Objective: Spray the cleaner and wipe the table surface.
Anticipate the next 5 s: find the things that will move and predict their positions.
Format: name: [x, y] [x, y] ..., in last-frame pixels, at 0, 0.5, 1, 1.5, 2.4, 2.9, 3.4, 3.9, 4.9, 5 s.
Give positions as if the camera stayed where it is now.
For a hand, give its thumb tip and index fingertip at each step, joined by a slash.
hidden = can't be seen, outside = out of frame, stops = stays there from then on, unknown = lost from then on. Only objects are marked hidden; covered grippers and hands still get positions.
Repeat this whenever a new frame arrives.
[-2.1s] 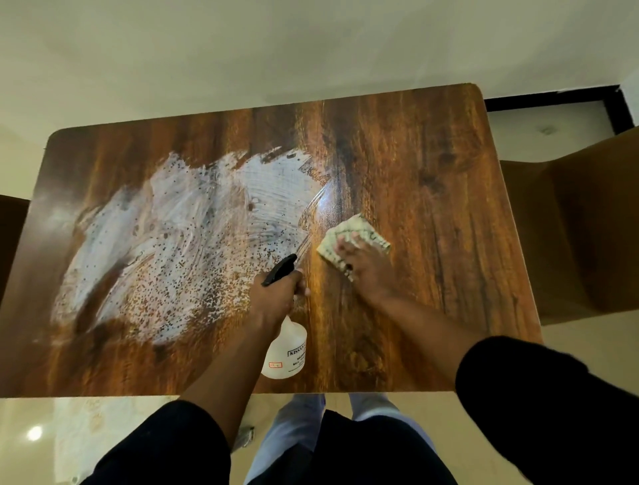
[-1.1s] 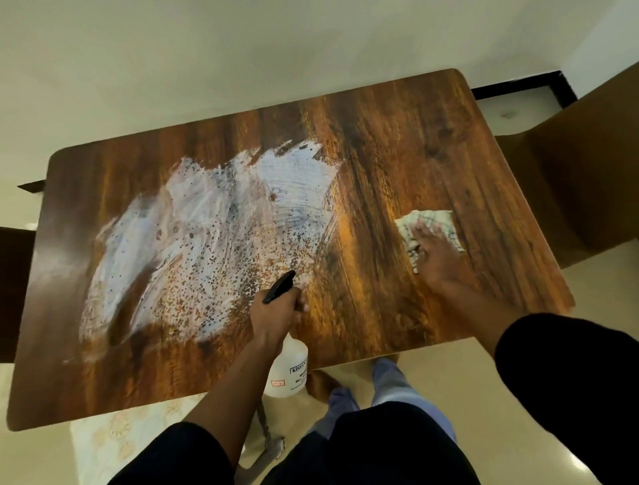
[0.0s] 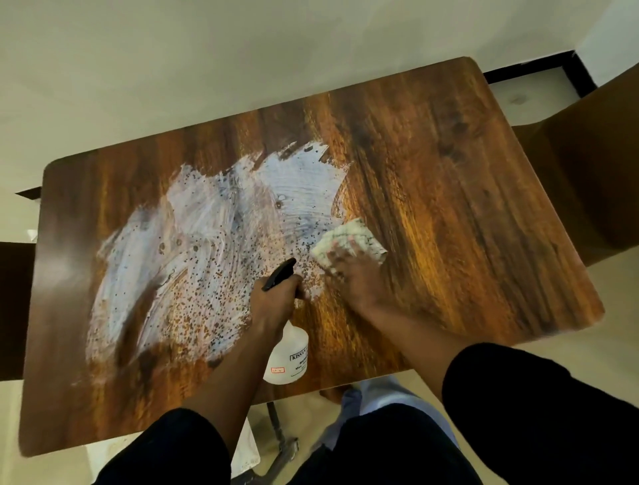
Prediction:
white spray bottle with black nozzle: [288, 339] [298, 287] [294, 267] [291, 255] [253, 233] [242, 236] [224, 241] [193, 259] [153, 282] [153, 283]
checked cleaning cloth: [348, 245] [376, 174] [317, 200] [375, 148] [321, 146] [333, 131] [277, 162] [240, 161] [185, 190] [201, 165]
left hand: [297, 276]/[306, 273] [305, 231]/[310, 212] [297, 214]/[295, 196] [294, 201]/[292, 188] [261, 182]/[262, 176] [246, 182]/[243, 176] [228, 187]/[228, 179] [194, 204]/[194, 195] [146, 229]/[147, 221] [147, 231]/[144, 221]
right hand: [340, 280]/[326, 252] [377, 200]/[361, 172] [313, 234]/[298, 213] [369, 170]/[358, 144] [318, 174]/[305, 150] [335, 149]/[320, 126] [289, 176]/[266, 165] [245, 185]/[226, 163] [200, 204]/[174, 194] [211, 181]/[190, 166]

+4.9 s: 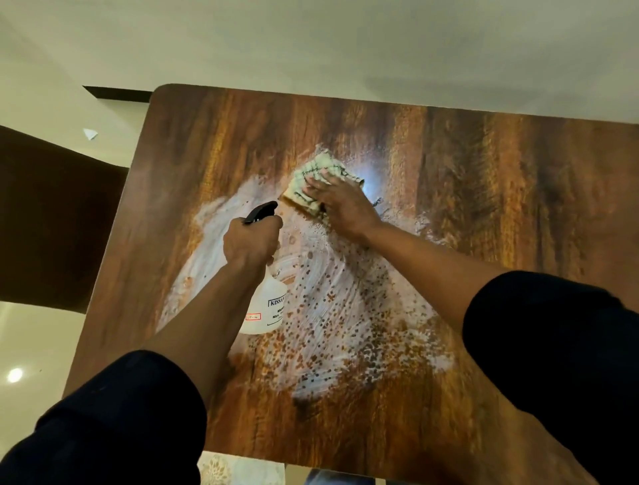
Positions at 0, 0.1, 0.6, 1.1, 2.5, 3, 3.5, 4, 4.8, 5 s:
white spray bottle with black nozzle: [266, 290] [264, 291] [253, 288] [241, 289] [204, 347] [249, 352] [304, 363] [334, 386] [370, 436] [382, 447]
checked cleaning cloth: [321, 182] [348, 158] [280, 179] [314, 144] [240, 209] [336, 205] [412, 219] [366, 269] [401, 307] [425, 292]
left hand: [276, 224]/[277, 212] [275, 226]/[273, 209] [265, 224]/[269, 220] [250, 228]/[256, 222] [199, 277]/[196, 266] [251, 280]/[256, 282] [313, 289]/[314, 283] [340, 310]/[346, 310] [376, 353]/[385, 356] [388, 364]/[398, 365]
right hand: [331, 205]/[306, 182] [351, 181]/[334, 155] [290, 206]/[260, 189] [306, 174]/[295, 141] [259, 235]/[223, 212] [326, 236]/[308, 206] [414, 249]/[394, 216] [354, 312]/[340, 288] [401, 347]/[376, 320] [421, 329]/[405, 298]

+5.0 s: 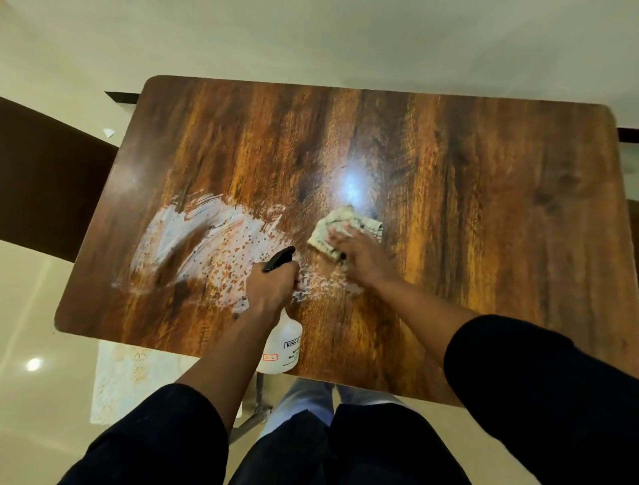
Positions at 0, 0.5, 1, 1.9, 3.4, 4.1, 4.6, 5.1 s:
white spray bottle with black nozzle: [283, 330] [283, 343] [272, 363] [211, 388] [173, 372] [183, 369] [210, 367] [194, 368]
checked cleaning cloth: [343, 231] [351, 253] [418, 257] [371, 282] [278, 263] [337, 282] [294, 316] [317, 284]
left hand: [295, 271]/[301, 270] [300, 286]/[305, 292] [296, 306]/[300, 318] [243, 329]/[248, 334] [185, 312]/[188, 314] [205, 309]/[207, 314] [239, 312]/[242, 315] [217, 307]/[221, 311]
right hand: [342, 263]/[327, 235] [337, 286]/[328, 261] [417, 281]/[404, 249] [366, 305]/[357, 270] [265, 295]/[256, 264] [329, 303]/[326, 273] [275, 354]/[271, 319] [310, 313]/[301, 277]

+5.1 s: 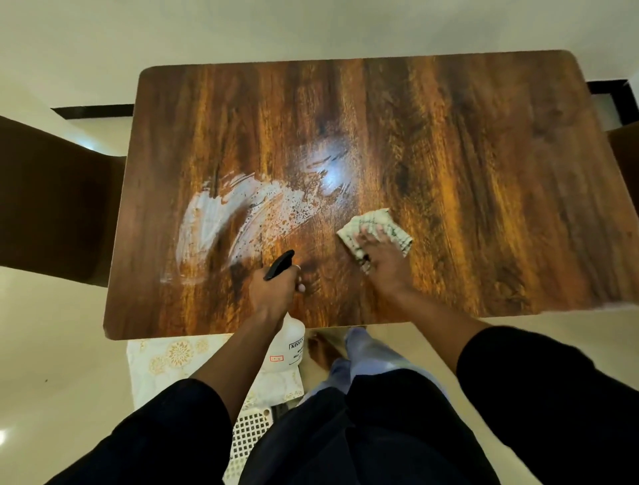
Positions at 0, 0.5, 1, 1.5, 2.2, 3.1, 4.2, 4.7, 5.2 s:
white spray bottle with black nozzle: [287, 331] [267, 329] [263, 317] [261, 308] [257, 290] [229, 284] [215, 349] [199, 354] [186, 369]
checked cleaning cloth: [373, 235] [301, 251] [318, 198] [283, 218] [318, 154] [281, 169] [229, 265] [212, 233] [173, 282]
left hand: [295, 268]/[297, 273] [263, 270]/[261, 275] [257, 258]/[262, 261] [253, 253]/[258, 252] [248, 236]/[255, 241] [215, 230]/[219, 229] [188, 293]/[186, 303] [172, 297]/[175, 305] [156, 316]/[168, 320]
right hand: [371, 264]/[357, 232] [298, 284]/[280, 264] [324, 223]/[302, 199] [277, 249]/[265, 231] [313, 181]/[301, 153] [267, 194]/[264, 170] [237, 299]/[213, 285] [226, 257]/[194, 239] [195, 314]/[163, 313]

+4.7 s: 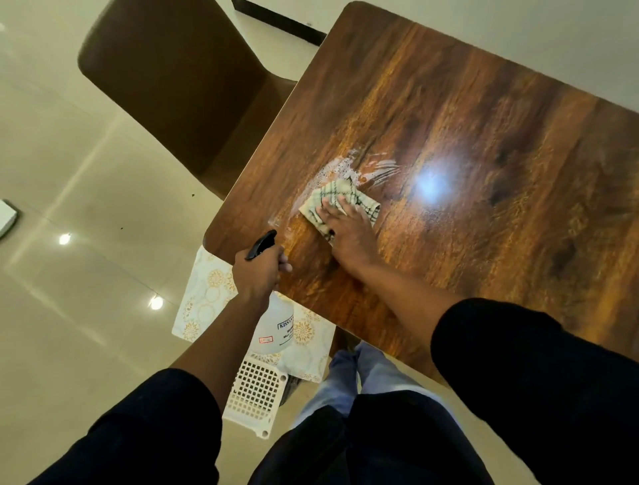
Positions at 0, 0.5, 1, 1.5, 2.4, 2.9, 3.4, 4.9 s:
white spray bottle with black nozzle: [274, 311] [258, 319] [266, 303] [287, 291] [309, 288] [322, 286] [343, 304] [436, 420]
checked cleaning cloth: [338, 206] [281, 231] [349, 155] [319, 229] [333, 179] [434, 149] [387, 215] [590, 420]
left hand: [277, 247]/[273, 253] [257, 257]/[263, 265] [266, 240]/[263, 244] [296, 228]/[287, 229] [315, 223]/[308, 230] [328, 221]/[312, 222] [353, 237]/[342, 240] [487, 374]/[481, 378]
right hand: [337, 235]/[320, 203] [284, 271]/[259, 254] [348, 180]/[333, 149] [312, 269]/[295, 248] [328, 212]/[309, 189] [428, 171]/[419, 145] [379, 244]/[364, 224] [564, 441]/[571, 404]

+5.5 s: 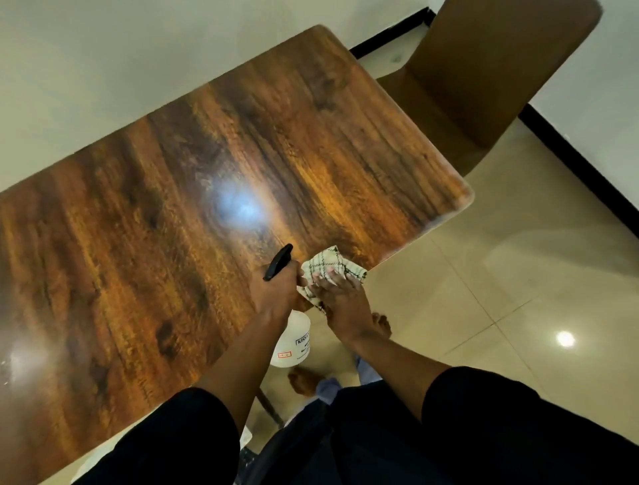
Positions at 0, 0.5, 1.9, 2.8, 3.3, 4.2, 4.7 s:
white spray bottle with black nozzle: [293, 326] [340, 291] [386, 221] [385, 188] [385, 172] [383, 150] [372, 139]
checked cleaning cloth: [332, 272] [434, 214] [463, 189] [436, 148] [399, 111] [384, 85] [394, 100]
left hand: [294, 268]/[301, 272] [346, 236]/[349, 243] [418, 171]/[409, 175] [401, 138]/[395, 150] [387, 129]/[392, 131] [374, 107]/[379, 113] [363, 96]/[371, 103]
right hand: [329, 307]/[310, 286] [434, 234]/[424, 219] [469, 212]/[456, 193] [445, 165]/[431, 155] [417, 129]/[392, 115] [390, 92]/[375, 83] [403, 119]/[390, 98]

